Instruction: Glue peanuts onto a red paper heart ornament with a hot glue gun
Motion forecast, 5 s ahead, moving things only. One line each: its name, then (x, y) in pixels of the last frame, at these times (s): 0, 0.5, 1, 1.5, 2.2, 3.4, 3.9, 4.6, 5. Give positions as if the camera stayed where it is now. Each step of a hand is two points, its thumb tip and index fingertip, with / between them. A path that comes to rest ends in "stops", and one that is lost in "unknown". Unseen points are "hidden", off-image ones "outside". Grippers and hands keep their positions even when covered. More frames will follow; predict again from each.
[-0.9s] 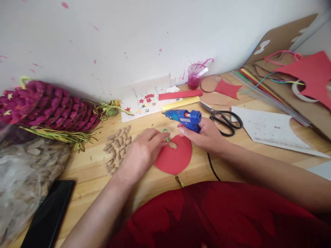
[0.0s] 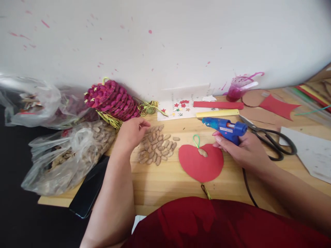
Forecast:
blue hot glue gun: (228, 129) (228, 129) (228, 126) (229, 122) stops
left hand: (147, 128)/(150, 128) (157, 128)/(152, 136) (156, 127)/(156, 132) (152, 148)/(154, 149) (162, 157)/(163, 153) (160, 166)/(160, 161) (159, 159)/(158, 160) (138, 143)/(145, 138) (138, 140)/(145, 135)
right hand: (214, 137)/(216, 140) (212, 138)/(215, 136) (212, 133)/(217, 136) (214, 130)/(217, 131) stops

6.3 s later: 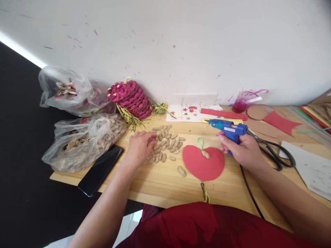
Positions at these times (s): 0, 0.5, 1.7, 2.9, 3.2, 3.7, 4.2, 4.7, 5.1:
left hand: (153, 141)/(156, 137) (151, 133)/(155, 130) (168, 126)/(171, 125) (173, 145)/(178, 139) (173, 144)/(177, 140) (170, 144)/(178, 141) (173, 140)/(173, 141) (168, 144)/(173, 142) (174, 147)/(177, 148)

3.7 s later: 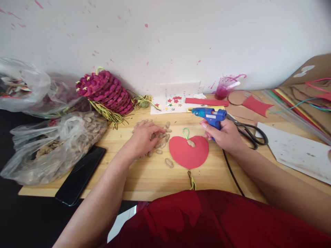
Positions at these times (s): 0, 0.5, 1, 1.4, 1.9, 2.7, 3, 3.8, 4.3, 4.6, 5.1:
peanut in shell: hidden hidden hidden hidden (169, 141) (177, 143) (178, 144) (175, 145) (183, 144) stops
left hand: (157, 137)/(164, 133) (159, 133)/(159, 134) (154, 138)/(159, 135) (161, 140)/(164, 141) (170, 143)/(170, 139) (171, 140)/(174, 140) (176, 144)/(174, 144) (172, 146)/(170, 146) (179, 146)/(177, 147) (181, 143)/(178, 145) (160, 139)/(157, 143)

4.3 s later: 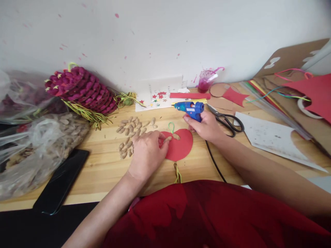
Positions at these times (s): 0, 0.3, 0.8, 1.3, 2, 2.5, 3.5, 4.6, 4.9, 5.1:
left hand: (165, 140)/(163, 141) (167, 138)/(164, 140) (145, 135)/(143, 139) (128, 149)/(131, 144) (135, 152)/(137, 148) (129, 152)/(138, 148) (139, 159)/(141, 153) (157, 145)/(158, 145) (167, 138)/(163, 139) (166, 141)/(163, 141)

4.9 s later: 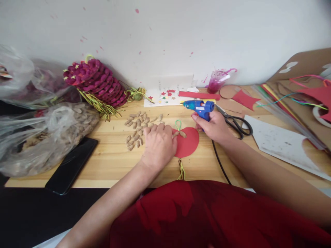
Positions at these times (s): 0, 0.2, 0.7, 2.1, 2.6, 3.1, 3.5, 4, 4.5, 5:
blue hot glue gun: (201, 108) (200, 108) (201, 107) (200, 109) (200, 108) (200, 108) (194, 118) (193, 121) stops
peanut in shell: (175, 134) (175, 136) (174, 143) stops
left hand: (173, 135)/(170, 135) (172, 137)/(169, 138) (170, 144)/(165, 148) (172, 134)/(170, 135) (173, 133)/(172, 134) (166, 133)/(164, 132) (142, 138)/(140, 141) (117, 145)/(118, 147) (125, 146)/(126, 148) (126, 146)/(125, 147)
right hand: (192, 116)/(193, 118) (192, 116)/(193, 118) (191, 116)/(194, 118) (192, 116)/(194, 118) (192, 116)/(194, 119) (193, 117)/(193, 119) (186, 133)/(187, 125) (184, 138)/(195, 132) (183, 138)/(191, 129) (184, 136)/(189, 130)

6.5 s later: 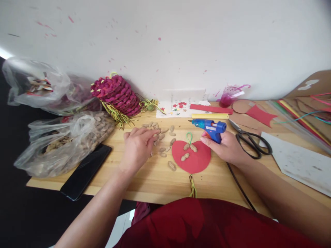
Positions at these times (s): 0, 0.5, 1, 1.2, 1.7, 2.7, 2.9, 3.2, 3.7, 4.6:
plump peanut in shell: (172, 165) (172, 165) (172, 165) (172, 165) (174, 168) (169, 175) (170, 175) stops
left hand: (154, 136)/(157, 134) (166, 131)/(169, 131) (160, 166)/(166, 164) (162, 171)/(162, 166) (173, 169)/(177, 169) (172, 176)/(173, 173) (172, 175)/(175, 174) (162, 171)/(166, 167) (169, 176)/(174, 169) (159, 176)/(168, 165)

